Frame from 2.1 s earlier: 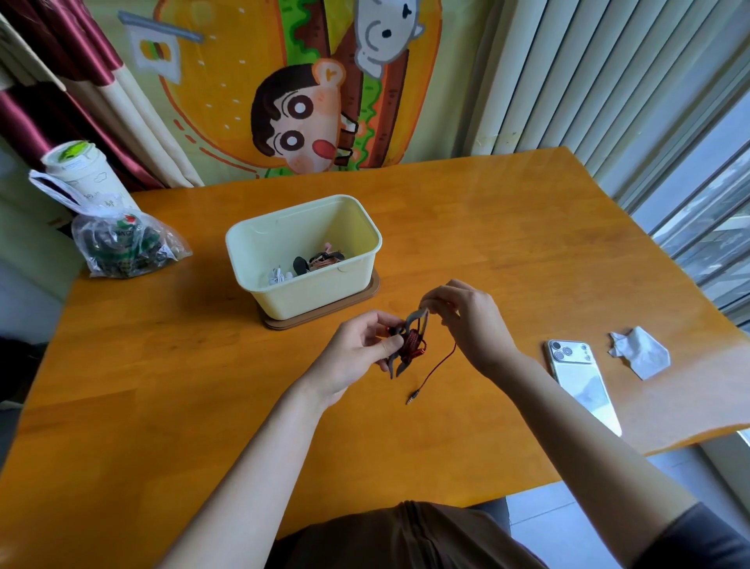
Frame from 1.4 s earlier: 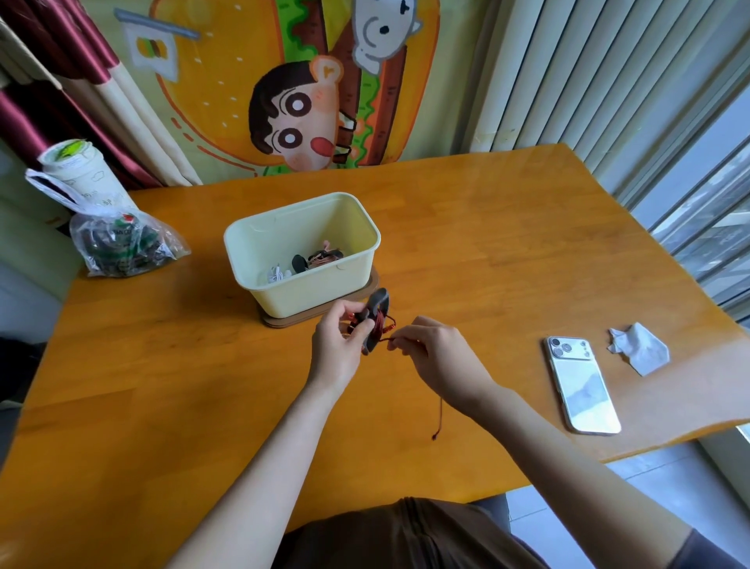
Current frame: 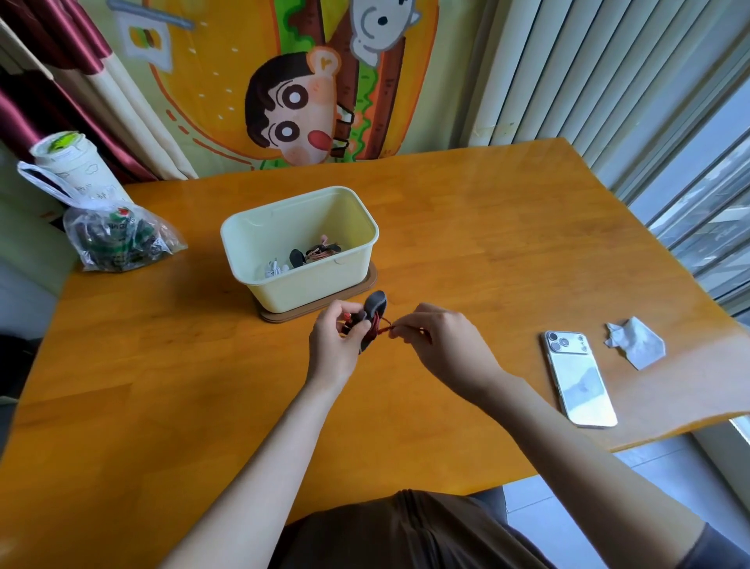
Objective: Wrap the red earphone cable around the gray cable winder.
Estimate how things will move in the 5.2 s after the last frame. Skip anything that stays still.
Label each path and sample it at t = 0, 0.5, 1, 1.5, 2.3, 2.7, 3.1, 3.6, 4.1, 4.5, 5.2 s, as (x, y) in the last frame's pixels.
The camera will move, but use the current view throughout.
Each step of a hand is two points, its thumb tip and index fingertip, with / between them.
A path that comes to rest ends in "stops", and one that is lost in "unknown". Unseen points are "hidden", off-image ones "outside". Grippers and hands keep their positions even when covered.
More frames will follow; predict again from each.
gray cable winder: (371, 319) (402, 344) (390, 294) (380, 307) (400, 335) (391, 325) (381, 315) (386, 316) (383, 310) (378, 304) (367, 283)
red earphone cable: (375, 325) (407, 342) (390, 293) (386, 308) (395, 324) (385, 323) (384, 308) (390, 308) (388, 300) (385, 293) (377, 277)
left hand: (366, 318)/(367, 310) (396, 339)/(400, 329) (384, 296)/(387, 281) (375, 305)/(372, 297) (405, 319)/(385, 299) (386, 300)/(387, 299) (373, 296)/(381, 289) (385, 304)/(393, 295) (381, 302)/(391, 287) (373, 294)/(382, 279) (365, 282)/(370, 253)
right hand: (396, 325)/(389, 333) (442, 278)/(434, 284) (413, 310)/(405, 318) (392, 336)/(393, 345) (396, 319)/(402, 318) (389, 310)/(400, 310) (398, 306)/(396, 305) (400, 309)/(400, 308) (394, 295)/(378, 296) (392, 291)/(379, 281) (384, 286)/(395, 281)

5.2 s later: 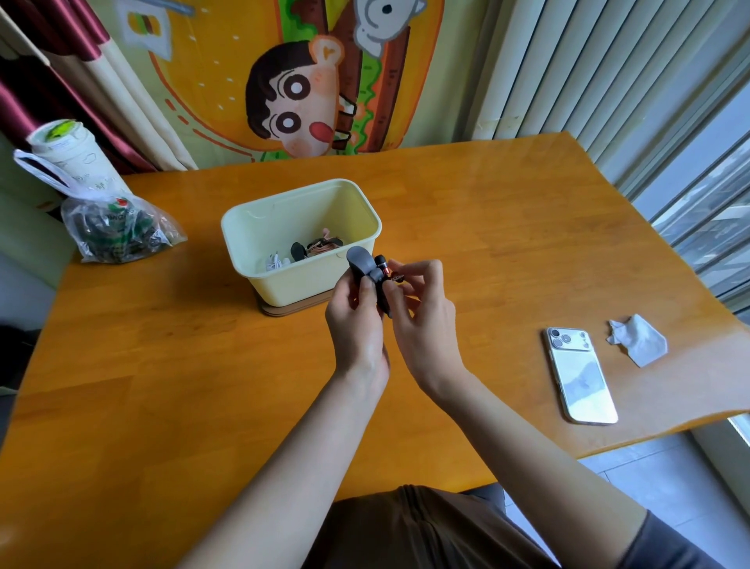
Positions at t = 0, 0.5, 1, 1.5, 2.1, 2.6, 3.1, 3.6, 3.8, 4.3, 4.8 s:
gray cable winder: (370, 277) (367, 274) (370, 285) (368, 280) (372, 280) (375, 279) (372, 293) stops
red earphone cable: (381, 271) (380, 268) (379, 273) (374, 273) (370, 283) (376, 280) (377, 292) (371, 288) (375, 289) stops
left hand: (368, 276)/(374, 246) (368, 276)/(372, 252) (364, 281)/(361, 258) (360, 270)/(367, 251) (364, 276)/(366, 258) (374, 272)/(378, 254) stops
right hand: (387, 281)/(399, 275) (381, 275)/(394, 271) (385, 271)/(387, 258) (380, 269)/(384, 276) (387, 276)/(392, 288) (389, 270)/(397, 279) (385, 286)/(395, 293) (394, 280)/(401, 286) (391, 276)/(403, 282) (381, 285)/(394, 289) (386, 284)/(397, 293)

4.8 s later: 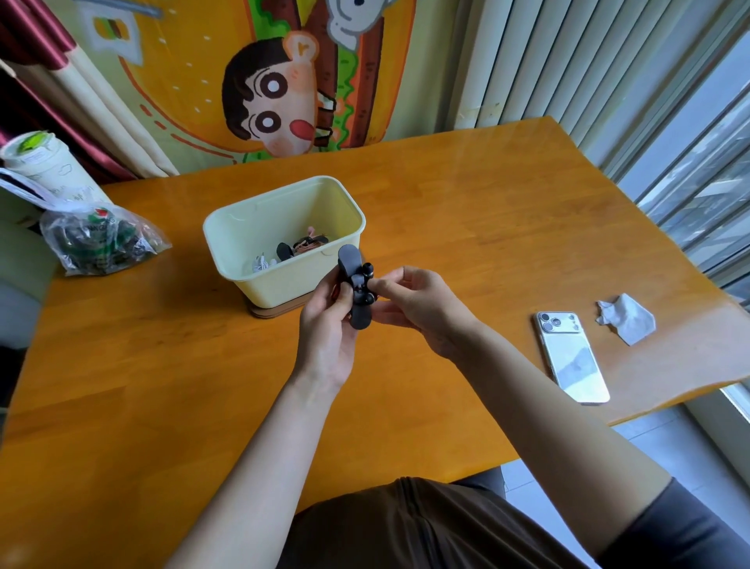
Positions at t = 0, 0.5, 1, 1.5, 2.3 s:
gray cable winder: (355, 286) (357, 295) (354, 294) (341, 279) (303, 213)
red earphone cable: (361, 285) (362, 291) (358, 293) (346, 276) (304, 214)
left hand: (351, 280)/(358, 254) (361, 286)/(361, 261) (362, 291)/(358, 268) (348, 273)/(343, 259) (290, 253)/(279, 243)
right hand: (369, 279)/(380, 287) (369, 287)/(378, 290) (366, 290)/(373, 277) (371, 274)/(363, 256) (311, 222)/(315, 198)

